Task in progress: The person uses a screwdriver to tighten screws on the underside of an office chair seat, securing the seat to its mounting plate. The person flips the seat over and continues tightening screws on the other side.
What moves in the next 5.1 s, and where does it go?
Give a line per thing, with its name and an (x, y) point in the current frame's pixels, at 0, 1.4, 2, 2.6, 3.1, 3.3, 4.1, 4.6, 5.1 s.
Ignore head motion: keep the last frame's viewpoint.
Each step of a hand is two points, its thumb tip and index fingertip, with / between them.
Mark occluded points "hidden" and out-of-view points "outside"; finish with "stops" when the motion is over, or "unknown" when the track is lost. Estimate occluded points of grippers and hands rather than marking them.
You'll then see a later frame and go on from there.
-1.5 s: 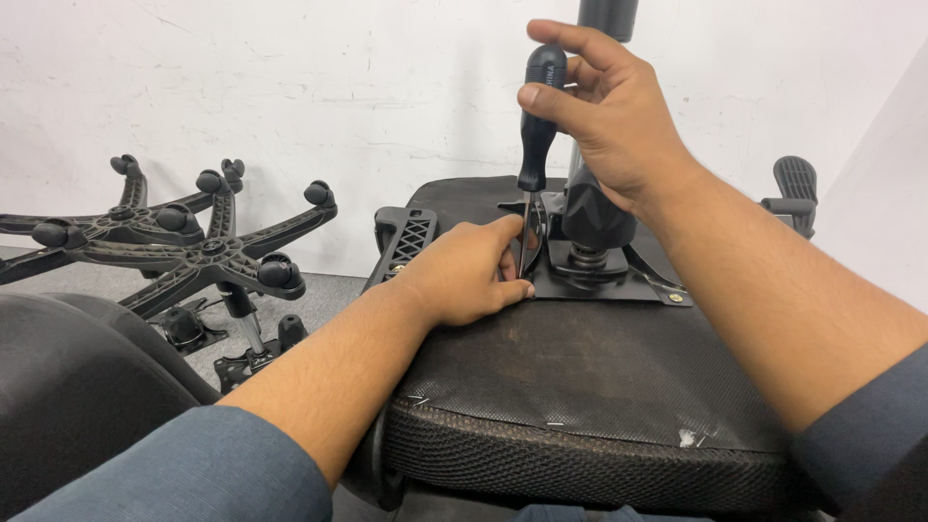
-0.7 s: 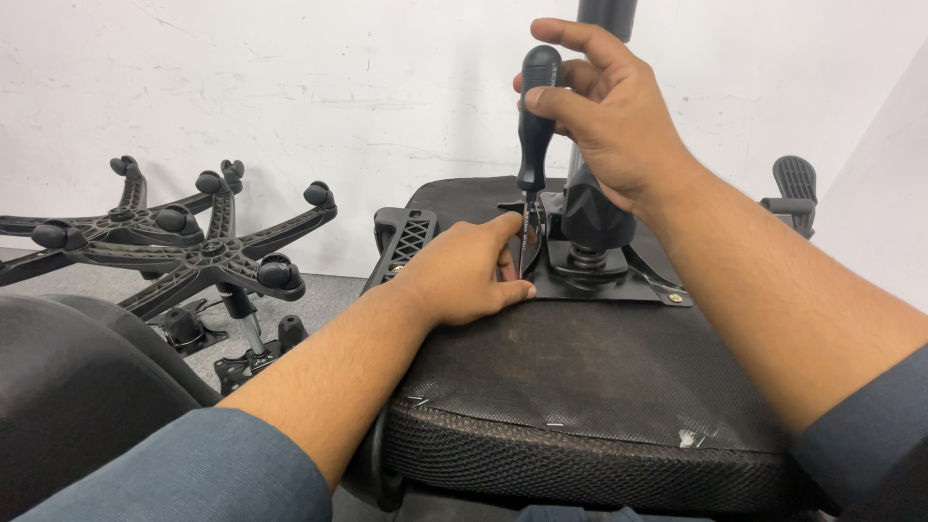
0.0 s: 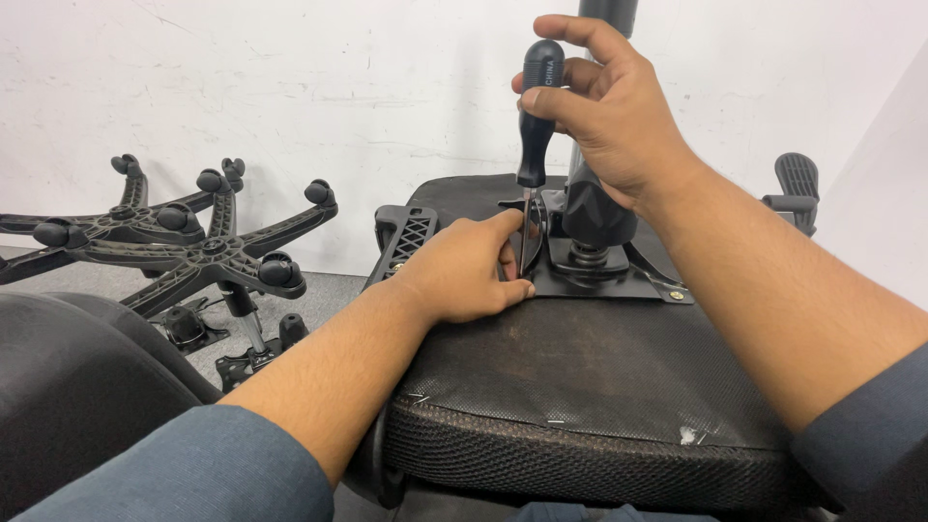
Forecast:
left hand: (525, 290)/(523, 233) (524, 288)/(536, 229) (524, 290)/(528, 232) (516, 288)/(533, 232) (522, 287)/(518, 248) (513, 284)/(533, 242) (520, 287)/(518, 263) (525, 291)/(516, 262) (524, 288)/(525, 251)

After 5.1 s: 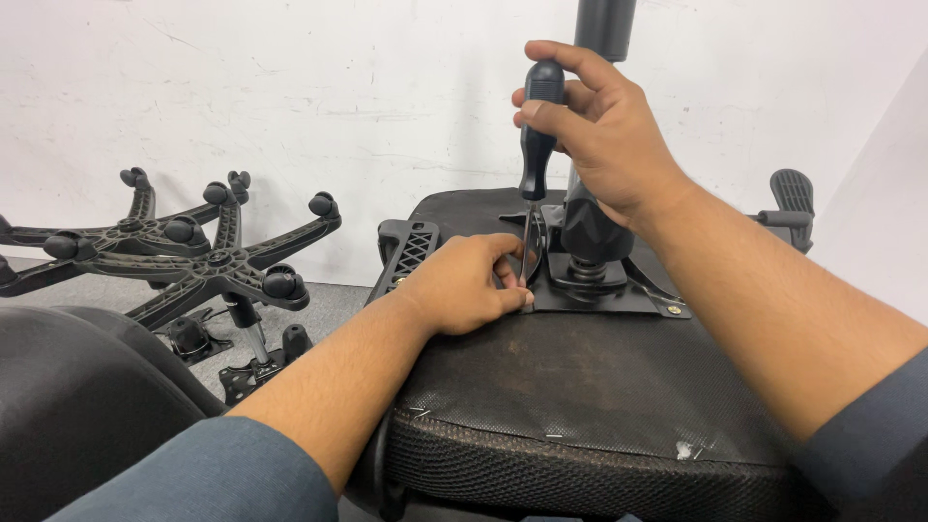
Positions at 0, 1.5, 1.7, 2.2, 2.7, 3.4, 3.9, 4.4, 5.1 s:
left hand: (524, 300)/(525, 263) (525, 302)/(524, 264) (528, 303)/(524, 263) (526, 301)/(524, 258) (527, 298)/(521, 269) (511, 292)/(525, 264) (518, 297)/(537, 257) (531, 298)/(512, 289) (518, 301)/(531, 273)

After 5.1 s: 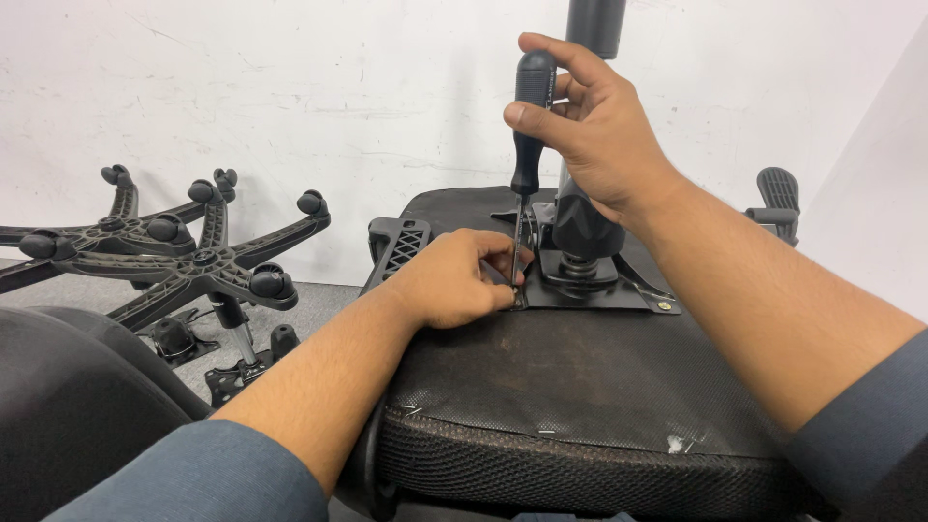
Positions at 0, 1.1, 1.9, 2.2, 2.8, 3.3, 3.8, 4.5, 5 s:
left hand: (510, 299)/(523, 271) (519, 303)/(508, 273) (531, 292)/(507, 286) (539, 293)/(507, 296) (519, 300)/(519, 275) (528, 294)/(511, 280) (514, 298)/(516, 270) (512, 295)/(524, 261) (513, 295)/(513, 273)
right hand: (513, 115)/(521, 44) (512, 110)/(526, 47) (501, 127)/(519, 53) (517, 126)/(527, 58) (503, 136)/(526, 62) (495, 140)/(515, 80) (517, 121)/(530, 59) (499, 140)/(522, 57) (500, 130)/(514, 63)

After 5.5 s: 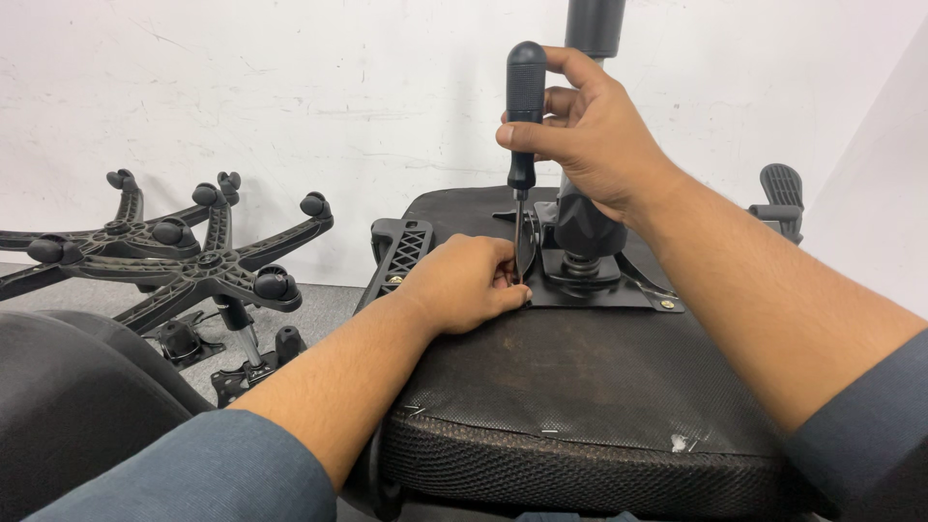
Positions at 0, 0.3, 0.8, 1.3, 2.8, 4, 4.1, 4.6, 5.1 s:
black-handled screwdriver: (522, 161) (523, 160) (524, 159) (519, 159) (519, 157) (528, 160) (528, 159) (547, 152) (549, 152)
left hand: (522, 295)/(505, 287) (518, 296)/(524, 266) (509, 295)/(512, 278) (505, 288)/(512, 282) (512, 277)/(519, 274) (516, 299)/(531, 259) (508, 291)/(528, 268) (533, 293)/(514, 292) (524, 296)/(503, 278)
right hand: (501, 136)/(520, 59) (514, 134)/(523, 62) (507, 133)/(521, 64) (502, 138)/(516, 61) (521, 102)/(520, 34) (511, 115)/(534, 41) (521, 104)/(534, 43) (541, 88)/(558, 38) (541, 90)/(561, 40)

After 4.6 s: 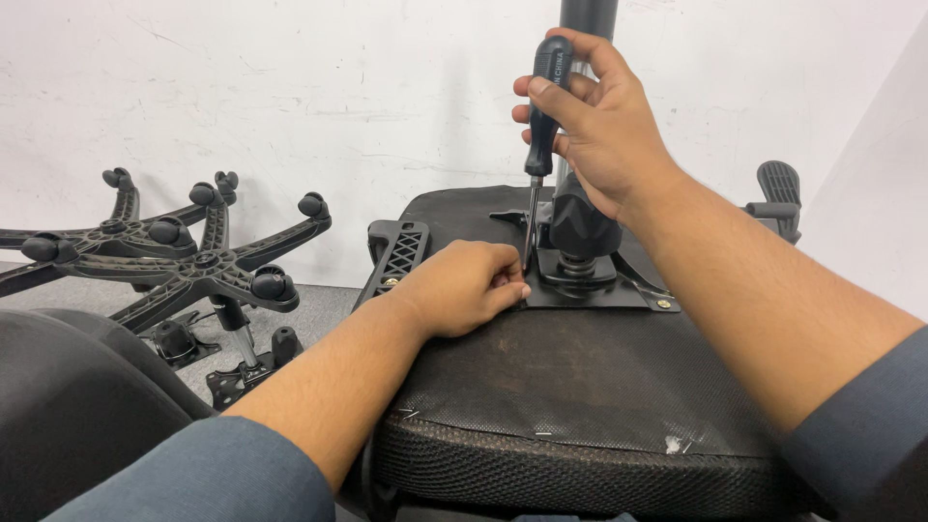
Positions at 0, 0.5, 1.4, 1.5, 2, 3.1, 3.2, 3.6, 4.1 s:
left hand: (527, 292)/(509, 291) (518, 294)/(497, 277) (527, 300)/(508, 277) (511, 289)/(530, 259) (537, 285)/(499, 291) (533, 293)/(496, 290) (526, 300)/(508, 279) (509, 288)/(518, 278) (513, 289)/(523, 279)

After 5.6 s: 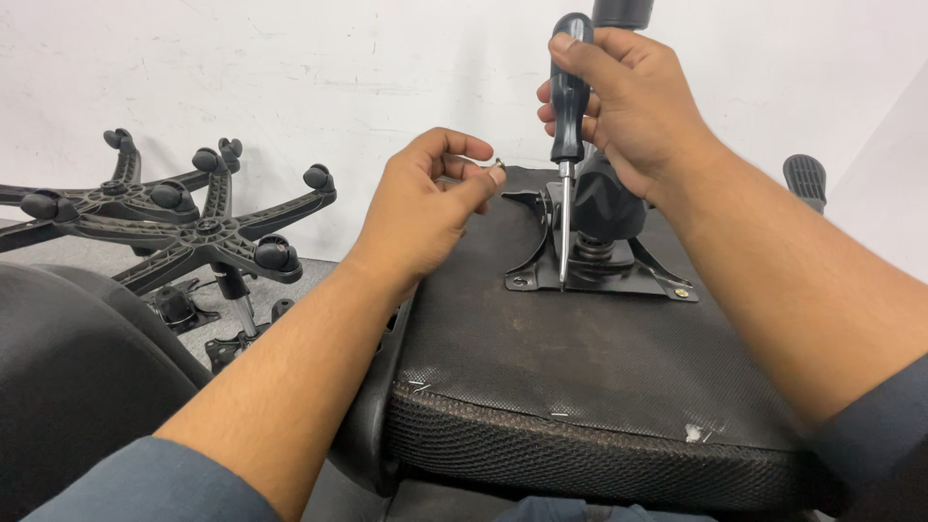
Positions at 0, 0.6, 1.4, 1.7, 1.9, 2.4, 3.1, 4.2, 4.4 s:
black-handled screwdriver: (567, 148) (417, 145) (262, 222) (294, 203) (359, 185) (715, 171) (891, 324) (792, 278) (786, 267)
small metal screw: (486, 162) (329, 219) (193, 469) hidden hidden hidden hidden hidden hidden
black office chair seat: (597, 320) (597, 320) (597, 320) (597, 320) (597, 320) (583, 331) (557, 328) stops
left hand: (499, 175)/(493, 159) (318, 228)/(336, 216) (184, 482)/(175, 467) (222, 435)/(197, 432) (293, 310)/(275, 325) (427, 293)/(352, 248) (509, 206)/(446, 143) (605, 240)/(543, 188) (593, 238)/(535, 191)
right hand: (557, 41)/(554, 62) (429, 40)/(434, 81) (283, 145)/(290, 145) (311, 117)/(321, 123) (381, 83)/(383, 90) (710, 31)/(675, 66) (792, 264)/(817, 294) (729, 281)/(729, 255) (727, 272)/(723, 250)

